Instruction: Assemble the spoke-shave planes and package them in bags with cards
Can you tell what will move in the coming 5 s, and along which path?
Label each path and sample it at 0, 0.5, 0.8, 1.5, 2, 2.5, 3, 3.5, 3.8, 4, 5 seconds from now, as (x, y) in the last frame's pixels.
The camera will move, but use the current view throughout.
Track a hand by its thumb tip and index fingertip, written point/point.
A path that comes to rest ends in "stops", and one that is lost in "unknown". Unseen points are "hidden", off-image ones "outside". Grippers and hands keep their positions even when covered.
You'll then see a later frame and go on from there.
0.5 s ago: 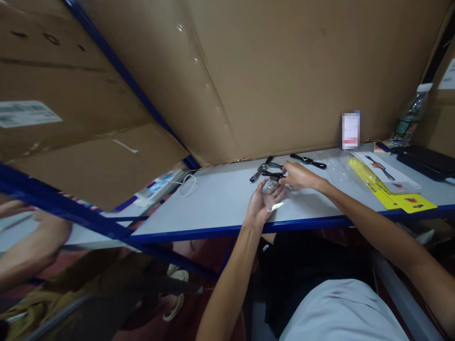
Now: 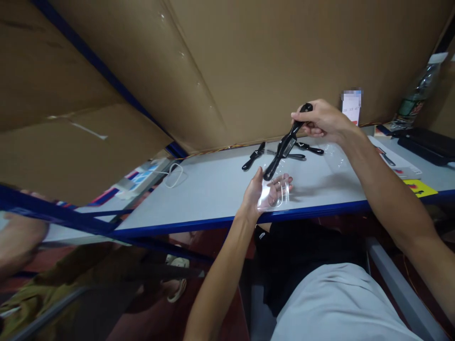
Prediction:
black spokeshave plane: (287, 143) (281, 176) (284, 175) (287, 167) (282, 175) (284, 178) (285, 179) (284, 177) (283, 176) (284, 177) (280, 178)
left hand: (261, 165)/(278, 165) (278, 174)/(281, 170) (285, 188)/(282, 170) (277, 170)/(285, 166) (284, 186)/(281, 172) (287, 192)/(286, 173) (287, 194)/(287, 171) (287, 190)/(286, 171) (287, 190)/(282, 173) (288, 192)/(283, 175) (269, 171)/(279, 166)
right hand: (289, 116)/(294, 118) (271, 150)/(274, 150) (275, 149)/(280, 152) (280, 129)/(289, 140) (277, 144)/(288, 150) (279, 157)/(287, 157) (279, 154)/(288, 151) (283, 149)/(284, 149) (280, 149)/(283, 149) (280, 154)/(289, 154) (263, 175)/(267, 176)

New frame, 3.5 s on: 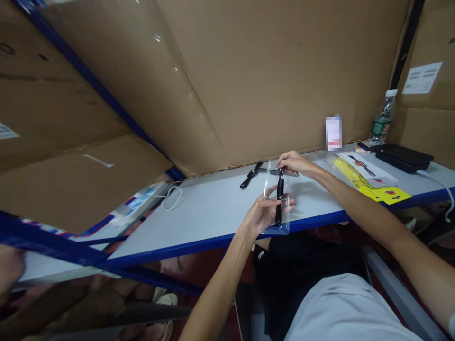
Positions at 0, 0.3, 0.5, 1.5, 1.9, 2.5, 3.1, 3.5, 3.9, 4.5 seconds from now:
clear plastic blister pack: (276, 199) (275, 199) (275, 200) (268, 206) (271, 207) (277, 201) (281, 203) (279, 202) (280, 201) (280, 199)
black spokeshave plane: (280, 192) (279, 191) (280, 192) (275, 194) (273, 200) (279, 193) (282, 195) (279, 192) (283, 193) (284, 191)
left hand: (283, 203)/(281, 186) (283, 203)/(277, 188) (283, 205)/(278, 190) (265, 187)/(274, 182) (267, 185)/(275, 185) (282, 203)/(279, 182) (287, 209)/(282, 184) (283, 206)/(280, 188) (285, 206)/(282, 188) (282, 192)/(285, 187)
right hand: (277, 167)/(278, 167) (274, 167)/(277, 167) (275, 171)/(282, 171) (260, 191)/(264, 192) (267, 192)/(266, 195) (281, 169)/(281, 171) (276, 168)/(278, 170) (274, 167)/(278, 161) (277, 167)/(279, 166) (281, 164)/(285, 163)

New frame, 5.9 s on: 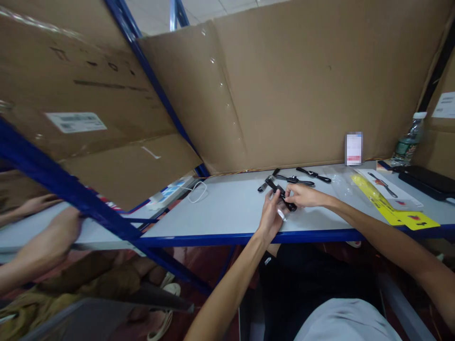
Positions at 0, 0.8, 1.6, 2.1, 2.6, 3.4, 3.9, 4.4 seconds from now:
clear plastic blister pack: (279, 203) (287, 206) (284, 208) (283, 210) (278, 213) (271, 212) stops
black spokeshave plane: (281, 194) (288, 200) (284, 201) (284, 203) (278, 202) stops
left hand: (282, 189)/(279, 187) (279, 190)/(289, 192) (273, 191)/(284, 189) (280, 197)/(288, 193) (272, 198)/(278, 191) (261, 196)/(273, 189) (263, 196)/(273, 189) (268, 200)/(274, 187)
right hand: (286, 200)/(287, 200) (318, 154)/(317, 158) (432, 251)/(426, 258) (376, 260)/(377, 276) (375, 257)/(373, 268) (403, 240)/(393, 243) (421, 231)/(406, 222) (419, 231)/(408, 226)

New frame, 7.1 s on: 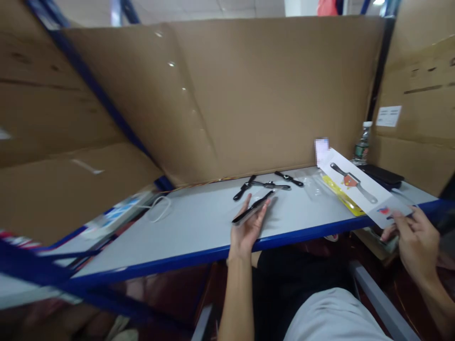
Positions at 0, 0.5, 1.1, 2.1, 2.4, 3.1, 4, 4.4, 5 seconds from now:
black spokeshave plane: (253, 207) (253, 205) (253, 203) (252, 206) (248, 209) (246, 214) stops
printed backing card: (360, 188) (337, 193) (328, 202) (343, 207) (340, 218) (332, 249) (328, 254) (325, 262) (320, 268)
left hand: (248, 204)/(250, 193) (249, 205)/(250, 192) (248, 204)/(251, 193) (250, 202)/(254, 193) (242, 203)/(245, 199) stops
right hand: (388, 208)/(392, 209) (366, 213)/(369, 212) (358, 215)/(357, 215) (377, 218)/(378, 220) unknown

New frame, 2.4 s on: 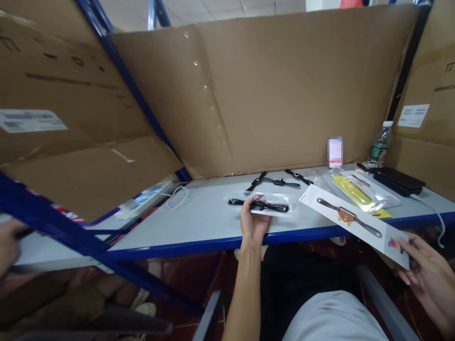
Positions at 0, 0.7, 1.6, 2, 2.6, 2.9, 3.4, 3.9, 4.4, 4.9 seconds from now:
printed backing card: (352, 223) (341, 253) (337, 258) (333, 265) (328, 271) (331, 271) (331, 267) (335, 259) (332, 262) (339, 265)

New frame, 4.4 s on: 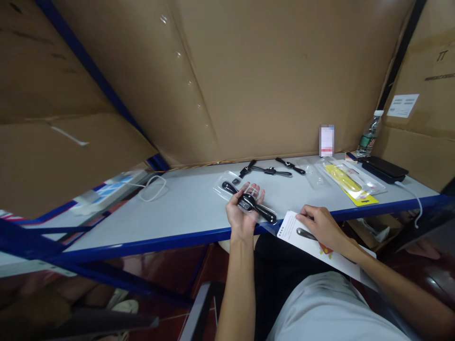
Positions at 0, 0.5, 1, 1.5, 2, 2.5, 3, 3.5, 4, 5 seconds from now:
black spokeshave plane: (248, 202) (248, 202) (248, 202) (249, 202) (248, 201) (249, 200) (244, 196) (242, 189) hidden hidden
printed backing card: (325, 246) (331, 249) (329, 249) (323, 252) (315, 248) (322, 257) (281, 252) (271, 239) (263, 224) (252, 206)
left hand: (244, 192)/(246, 184) (243, 191)/(246, 184) (244, 191)/(246, 183) (244, 191)/(247, 184) (244, 191)/(245, 185) (243, 188)/(247, 183) (226, 192)/(246, 183) (230, 189)/(248, 185) (230, 190)/(255, 181) (229, 190)/(251, 181)
right hand: (297, 215)/(302, 224) (295, 217)/(303, 227) (296, 215)/(303, 225) (297, 215)/(300, 223) (294, 217)/(293, 211) (340, 269)/(345, 281) (302, 294)/(303, 292) (282, 275)/(285, 278) (272, 257)/(277, 253) (263, 236)/(276, 226)

